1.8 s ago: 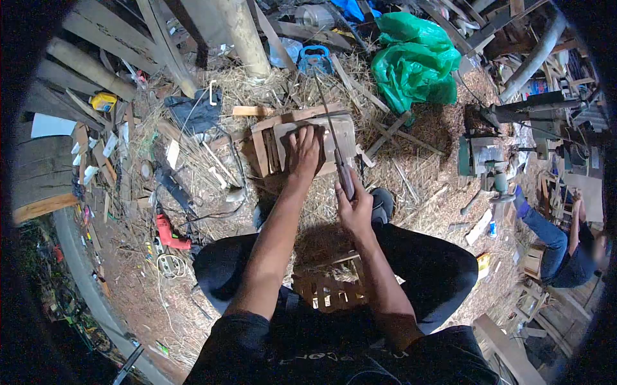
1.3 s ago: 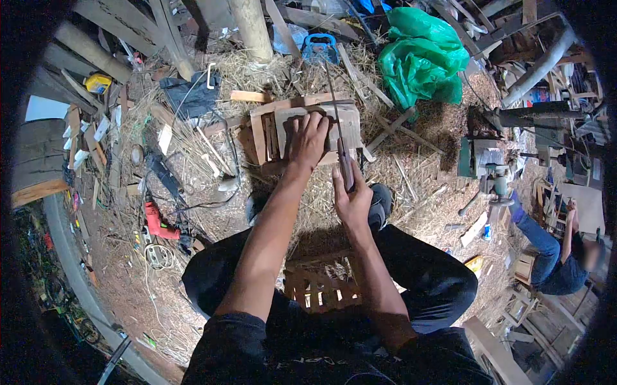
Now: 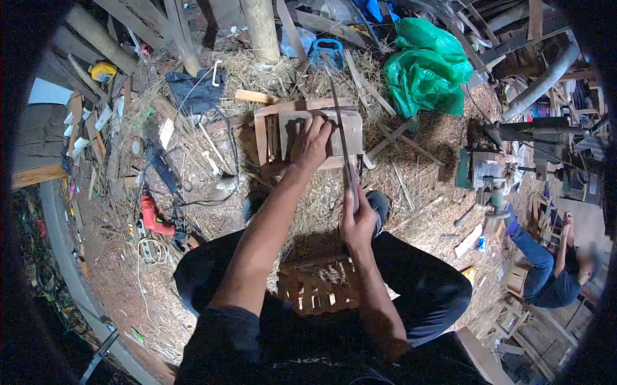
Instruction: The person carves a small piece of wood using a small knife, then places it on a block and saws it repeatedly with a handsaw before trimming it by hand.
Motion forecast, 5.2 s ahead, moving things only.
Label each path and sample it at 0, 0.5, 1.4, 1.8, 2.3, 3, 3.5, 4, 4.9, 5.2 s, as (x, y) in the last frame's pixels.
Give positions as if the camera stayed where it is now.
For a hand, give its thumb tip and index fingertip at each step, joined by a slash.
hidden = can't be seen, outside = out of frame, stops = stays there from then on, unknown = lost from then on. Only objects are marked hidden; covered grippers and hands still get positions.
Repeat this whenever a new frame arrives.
handsaw with brown handle: (345, 152) (345, 132) (345, 138) (346, 150) (348, 140) (353, 146) (361, 154) (351, 160) (350, 134) (366, 130)
small pale carved wood piece: hidden (336, 125) hidden hidden hidden (345, 140) hidden hidden hidden (350, 131)
left hand: (325, 135)/(329, 126) (330, 138)/(331, 131) (327, 138)/(328, 127) (329, 136)/(331, 129) (330, 139)/(332, 131) (335, 146)/(338, 137) (329, 141)/(332, 132) stops
right hand: (351, 192)/(355, 182) (347, 168)/(350, 160) (343, 173)/(353, 162) (345, 186)/(354, 174) (349, 178)/(354, 168) (351, 184)/(357, 171) (356, 204)/(364, 189) (349, 202)/(359, 191) (351, 172)/(357, 160) (361, 177)/(373, 161)

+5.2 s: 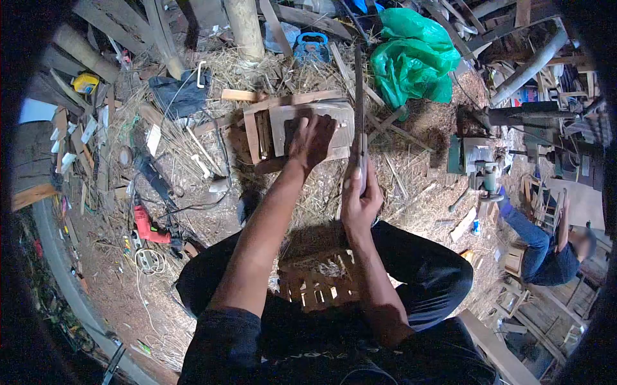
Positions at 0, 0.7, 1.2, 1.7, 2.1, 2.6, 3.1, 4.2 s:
handsaw with brown handle: (360, 123) (344, 140) (349, 186) (351, 146) (344, 135) (353, 191) (352, 145) (344, 176)
right hand: (357, 171)/(368, 154) (345, 184)/(355, 168) (352, 235)/(361, 217) (354, 190)/(363, 172) (348, 173)/(355, 159) (357, 240)/(367, 221) (358, 197)/(366, 177) (344, 222)/(353, 204)

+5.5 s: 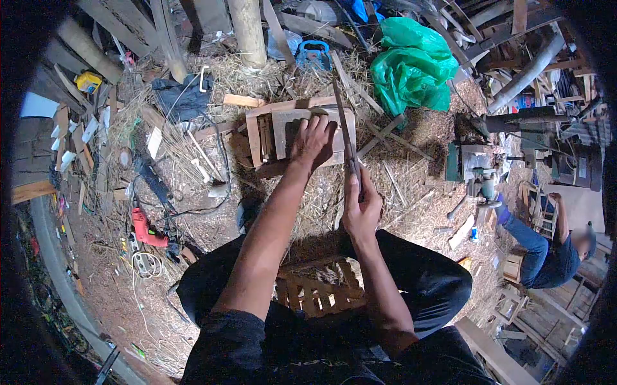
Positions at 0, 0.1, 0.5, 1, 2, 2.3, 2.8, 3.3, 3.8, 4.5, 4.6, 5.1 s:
handsaw with brown handle: (346, 140) (346, 139) (347, 155) (350, 157) (520, 93) (489, 91) (443, 182) (345, 192) (346, 179) (467, 154) (460, 137) (392, 179)
small pale carved wood piece: (338, 128) (338, 128) hidden hidden (201, 120) (199, 119) (275, 143) hidden hidden (293, 112) (318, 115) (363, 214)
left hand: (326, 129)/(327, 123) (325, 131)/(325, 124) (329, 143)/(334, 136) (322, 129)/(319, 119) (229, 124)/(215, 92) (226, 132)/(215, 100) (244, 118)/(299, 163) (289, 133)/(304, 188) (300, 181)/(306, 166) (290, 123)/(284, 125) (317, 136)/(317, 140) (382, 227)/(353, 206)
right hand: (353, 179)/(360, 164) (354, 175)/(361, 159) (349, 199)/(357, 184) (352, 190)/(363, 169) (515, 196)/(513, 193) (487, 170)/(500, 180) (439, 245)/(479, 199) (419, 271)/(455, 240) (433, 251)/(462, 216) (471, 277)/(501, 239) (469, 264)/(496, 223) (443, 274)/(465, 234)

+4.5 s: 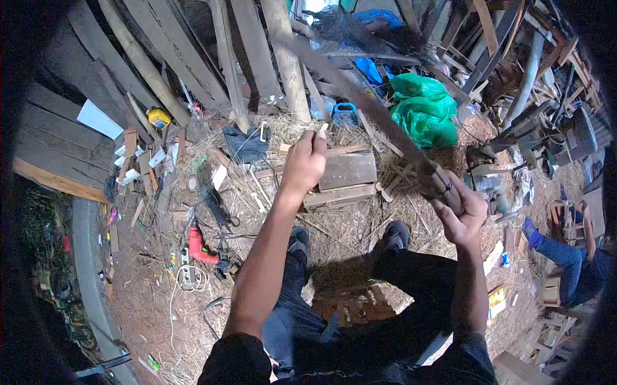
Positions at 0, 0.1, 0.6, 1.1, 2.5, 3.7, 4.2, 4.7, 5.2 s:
handsaw with brown handle: (390, 125) (389, 121) (364, 147) (355, 143) (401, 105) (347, 150) (339, 156) (435, 134) (408, 98)
small pale carved wood piece: (323, 130) (333, 129) (343, 146) (343, 149) (319, 139) (322, 157) (327, 158) (217, 138) (318, 155)
left hand: (321, 132)/(320, 139) (332, 136)/(335, 144) (350, 150)/(339, 144) (351, 153)/(343, 145) (309, 127)/(320, 141) (312, 140)/(321, 151) (316, 147)/(325, 151) (209, 134)/(229, 138) (318, 150)/(318, 163)
right hand: (432, 202)/(440, 169) (429, 195)/(438, 165) (414, 206)/(417, 174) (405, 201)/(409, 170) (438, 196)/(445, 163) (404, 204)/(405, 171) (403, 204)/(404, 175) (454, 183)/(459, 163) (431, 172)/(441, 146)

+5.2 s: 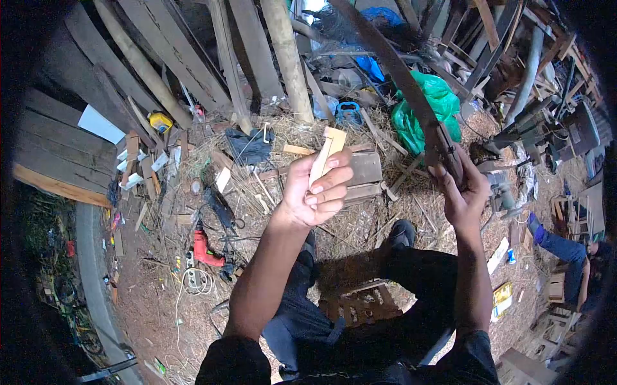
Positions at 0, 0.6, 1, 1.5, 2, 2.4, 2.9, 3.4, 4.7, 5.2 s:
handsaw with brown handle: (415, 96) (337, 160) (329, 172) (433, 95) (332, 158) (326, 162) (323, 170) (348, 179) (414, 98) (343, 157)
small pale carved wood piece: (326, 156) (335, 178) (338, 191) (297, 138) (329, 141) (336, 145) (340, 153) hidden (329, 170) (325, 173)
left hand: (326, 151)/(326, 164) (330, 157)/(342, 178) (333, 165)/(345, 178) (282, 134)/(299, 150) (319, 152)/(323, 158) (320, 162)/(332, 162) (322, 169)/(334, 173) (306, 174)/(319, 179) (322, 159)/(333, 161) (315, 161)/(328, 168)
right hand: (439, 171)/(448, 144) (412, 215)/(414, 181) (415, 216)/(414, 181) (457, 173)/(462, 148) (413, 211)/(416, 176) (416, 209)/(416, 179) (415, 210)/(417, 177) (437, 209)/(439, 180) (422, 155)/(427, 134) (411, 211)/(409, 172)

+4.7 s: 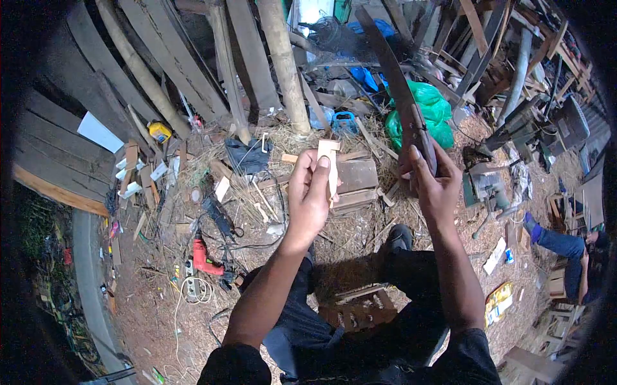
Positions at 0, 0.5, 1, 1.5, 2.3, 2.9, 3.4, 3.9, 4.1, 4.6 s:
handsaw with brown handle: (405, 101) (342, 156) (326, 176) (324, 176) (413, 91) (401, 97) (395, 101) (402, 110) (404, 101) (410, 104)
small pale carved wood piece: (330, 168) (326, 172) (335, 162) (337, 160) (324, 146) (323, 154) (333, 153) (349, 155) stops
left hand: (323, 158)/(333, 160) (316, 161)/(328, 167) (325, 169)/(336, 175) (321, 167)/(328, 174) (318, 144)/(322, 146) (317, 151)/(317, 150) (323, 150)/(318, 149) (339, 156)/(324, 144) (339, 157)/(325, 149) (343, 159)/(327, 149)
right hand: (414, 152)/(418, 133) (407, 204)/(402, 167) (405, 216)/(400, 175) (405, 208)/(400, 172) (420, 150)/(423, 137) (409, 156)/(413, 142) (405, 163)/(404, 152) (387, 166)/(393, 160) (388, 159)/(393, 155) (392, 158)/(398, 152)

